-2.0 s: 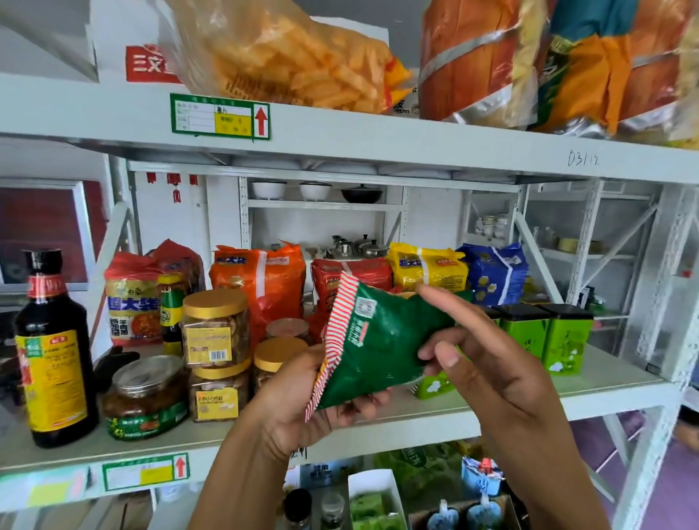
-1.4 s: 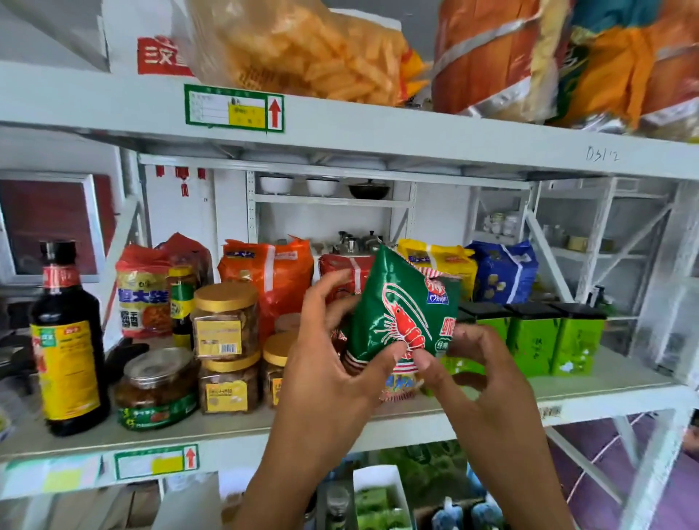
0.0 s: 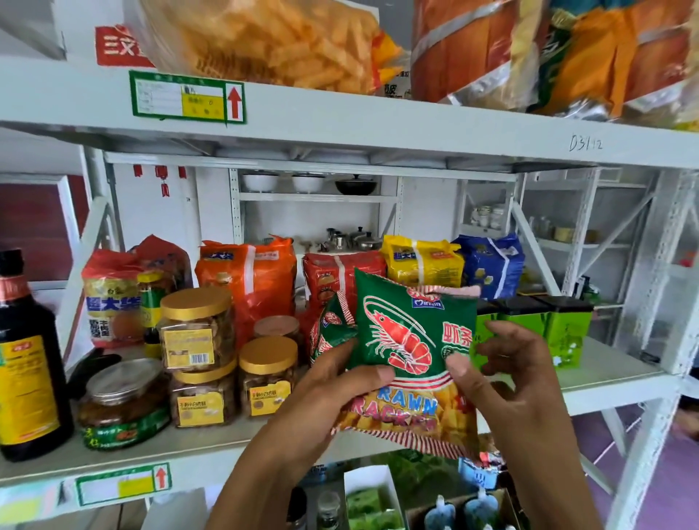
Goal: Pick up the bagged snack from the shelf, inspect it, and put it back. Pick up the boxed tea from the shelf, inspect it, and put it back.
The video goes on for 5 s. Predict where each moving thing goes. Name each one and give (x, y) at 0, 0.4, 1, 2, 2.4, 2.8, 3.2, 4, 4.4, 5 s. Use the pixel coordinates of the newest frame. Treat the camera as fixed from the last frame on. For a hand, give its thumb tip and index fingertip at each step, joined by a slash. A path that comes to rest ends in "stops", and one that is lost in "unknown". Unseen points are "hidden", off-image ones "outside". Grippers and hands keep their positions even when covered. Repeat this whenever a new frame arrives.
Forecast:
green prawn cracker bag: (413, 361) (506, 347) (427, 308) (388, 335) (389, 345) (392, 357) stops
red snack bag: hidden (383, 361) (364, 352) (353, 351) (356, 356) (359, 363) (363, 369) stops
green tea tin with white flowers: (434, 337) (434, 337) (434, 337) (434, 337) (434, 337) (434, 337) (434, 337) (443, 355) (449, 355) (437, 351)
green tea tin with black lettering: (484, 328) (484, 328) (484, 328) (484, 328) (484, 328) (484, 328) (484, 328) (491, 341) (494, 345) (496, 348)
left hand: (406, 385)/(394, 350) (412, 312)/(410, 303) (369, 325)/(366, 314) (360, 318)/(351, 316) (377, 322)/(364, 312) (404, 327)/(400, 310) (456, 296)/(452, 292) (433, 341)/(447, 305) (468, 310)/(449, 315) (447, 328)/(433, 296)
right hand: (446, 361)/(472, 325) (510, 361)/(508, 345) (420, 328)/(439, 303) (385, 348)/(401, 348) (370, 367)/(392, 358) (423, 392)/(437, 389) (492, 314)/(488, 289) (486, 326)/(448, 296) (494, 328)/(453, 305) (468, 326)/(446, 305)

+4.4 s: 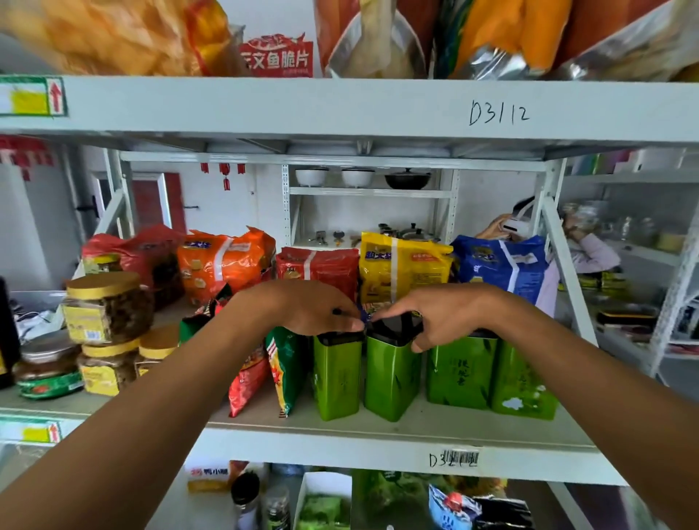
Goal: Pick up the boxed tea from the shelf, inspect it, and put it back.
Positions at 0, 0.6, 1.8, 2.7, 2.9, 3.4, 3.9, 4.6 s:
left hand: (365, 324)/(362, 326) (345, 341)/(352, 303) (362, 341)/(370, 308) (321, 352)/(359, 320) (365, 336)/(369, 333) (334, 346)/(337, 310) (315, 340)/(352, 300) (402, 340)/(398, 288)
right hand: (410, 350)/(370, 315) (361, 342)/(366, 315) (399, 343)/(380, 305) (404, 343)/(377, 304) (382, 335)/(373, 300) (372, 330)/(358, 319) (383, 330)/(383, 290) (415, 306)/(403, 284)

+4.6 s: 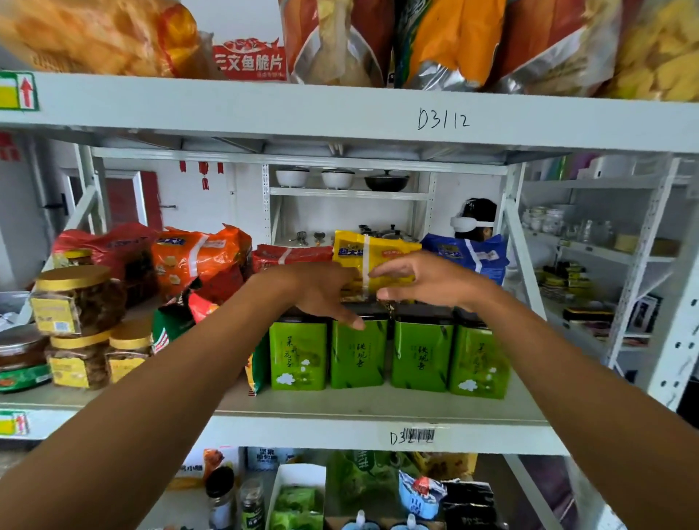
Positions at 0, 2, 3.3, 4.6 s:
green tea tin with black lettering: (422, 350) (429, 375) (429, 371) (423, 367)
green tea tin with white flowers: (481, 361) (574, 400) (578, 394) (577, 376)
left hand: (365, 327)/(364, 280) (427, 358)/(457, 361) (405, 354)/(417, 341) (423, 370)/(376, 340)
right hand: (377, 295)/(368, 276) (575, 384)/(545, 361) (623, 406)/(568, 370) (560, 429)/(635, 383)

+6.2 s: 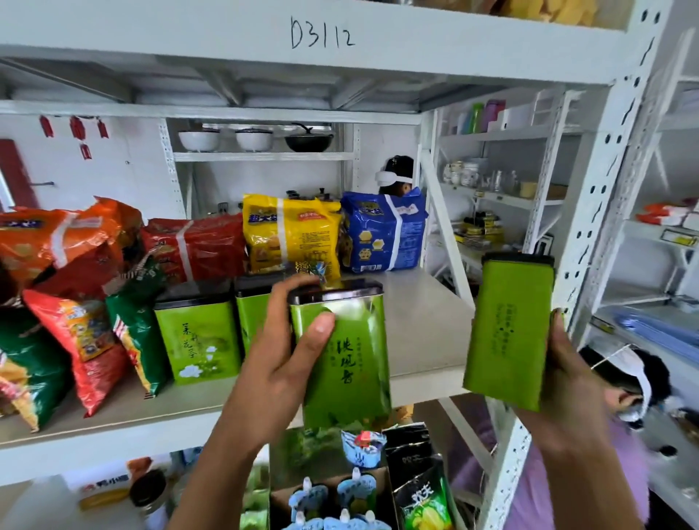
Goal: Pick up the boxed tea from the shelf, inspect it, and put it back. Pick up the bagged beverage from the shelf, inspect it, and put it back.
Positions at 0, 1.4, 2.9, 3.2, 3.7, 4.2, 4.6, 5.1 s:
green tea tin with black lettering: (343, 354) (333, 311) (330, 328) stops
green tea tin with white flowers: (510, 330) (390, 305) (386, 325) stops
left hand: (332, 309)/(322, 273) (336, 298)/(305, 278) outside outside outside stops
right hand: (562, 316)/(526, 294) (405, 295)/(409, 260) outside outside outside/(326, 507) outside/(346, 487) outside/(352, 498) outside/(377, 514)

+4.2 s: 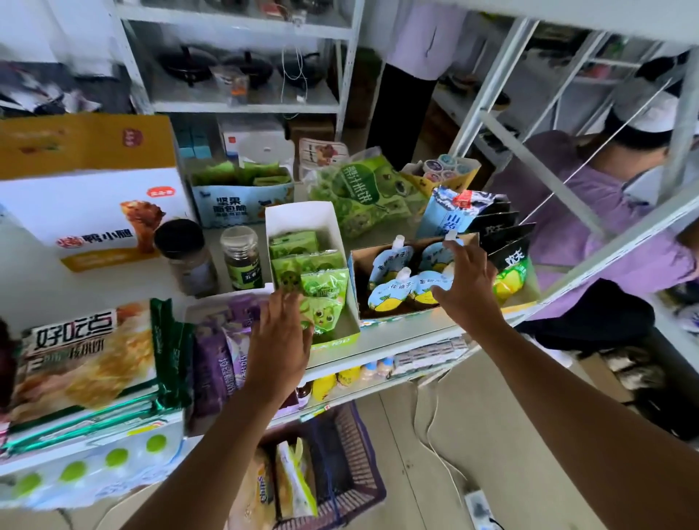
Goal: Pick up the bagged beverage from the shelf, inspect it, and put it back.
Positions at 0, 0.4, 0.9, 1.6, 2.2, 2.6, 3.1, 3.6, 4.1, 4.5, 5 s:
blue pomelo juice pouch: (390, 293) (390, 293) (390, 293) (396, 285) (423, 316) (494, 389) (488, 420) (487, 385) (418, 299) (390, 296) (434, 346)
blue pomelo juice pouch: (427, 287) (427, 287) (427, 287) (427, 287) (427, 287) (427, 287) (427, 287) (427, 287) (427, 287) (431, 285) (468, 299)
left hand: (307, 329)/(299, 300) (307, 330)/(301, 302) (312, 328)/(303, 298) (395, 286)/(385, 262) (416, 304)/(406, 295) (469, 360)/(456, 343) (450, 381)/(466, 366) (469, 366)/(449, 327) (417, 269)/(410, 265) (391, 288)/(380, 254) (476, 320)/(469, 305)
right hand: (433, 291)/(446, 247) (456, 294)/(455, 257) (465, 295)/(471, 274) (463, 272)/(460, 268) (447, 329)/(442, 312) (542, 436)/(448, 399) (450, 467)/(489, 436) (490, 399)/(457, 375) (462, 305)/(464, 296) (441, 290)/(438, 289) (488, 292)/(478, 299)

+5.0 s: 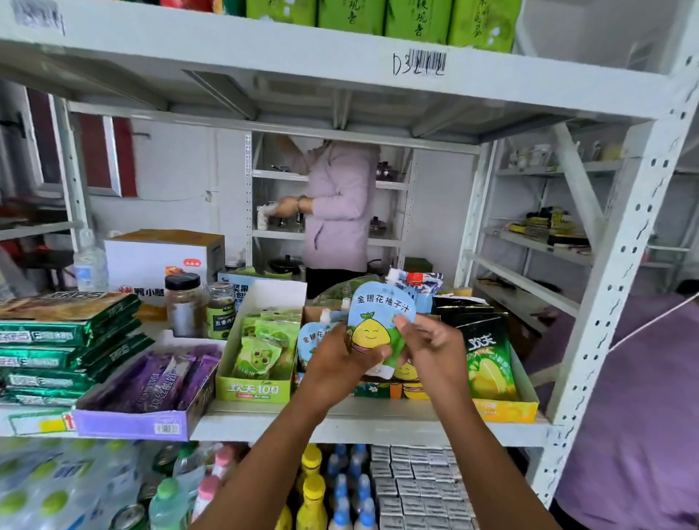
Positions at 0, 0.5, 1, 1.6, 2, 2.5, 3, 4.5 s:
blue pomelo juice pouch: (379, 325) (373, 328) (394, 330) (364, 328) (375, 344) (365, 348) stops
blue pomelo juice pouch: (408, 369) (408, 369) (408, 369) (408, 369) (408, 369) (408, 369) (407, 357) (426, 388)
left hand: (388, 347)/(379, 331) (369, 349)/(364, 347) (406, 391)/(375, 327) (364, 362)/(356, 347) (370, 375)/(354, 374) (355, 385)/(357, 368) (367, 385)/(368, 371) (412, 413)/(404, 392)
right hand: (398, 318)/(390, 326) (371, 342)/(387, 343) (394, 333)/(388, 318) (378, 342)/(386, 308) (395, 338)/(392, 342) (385, 355)/(382, 360) (416, 356)/(416, 354) (458, 367)/(453, 340)

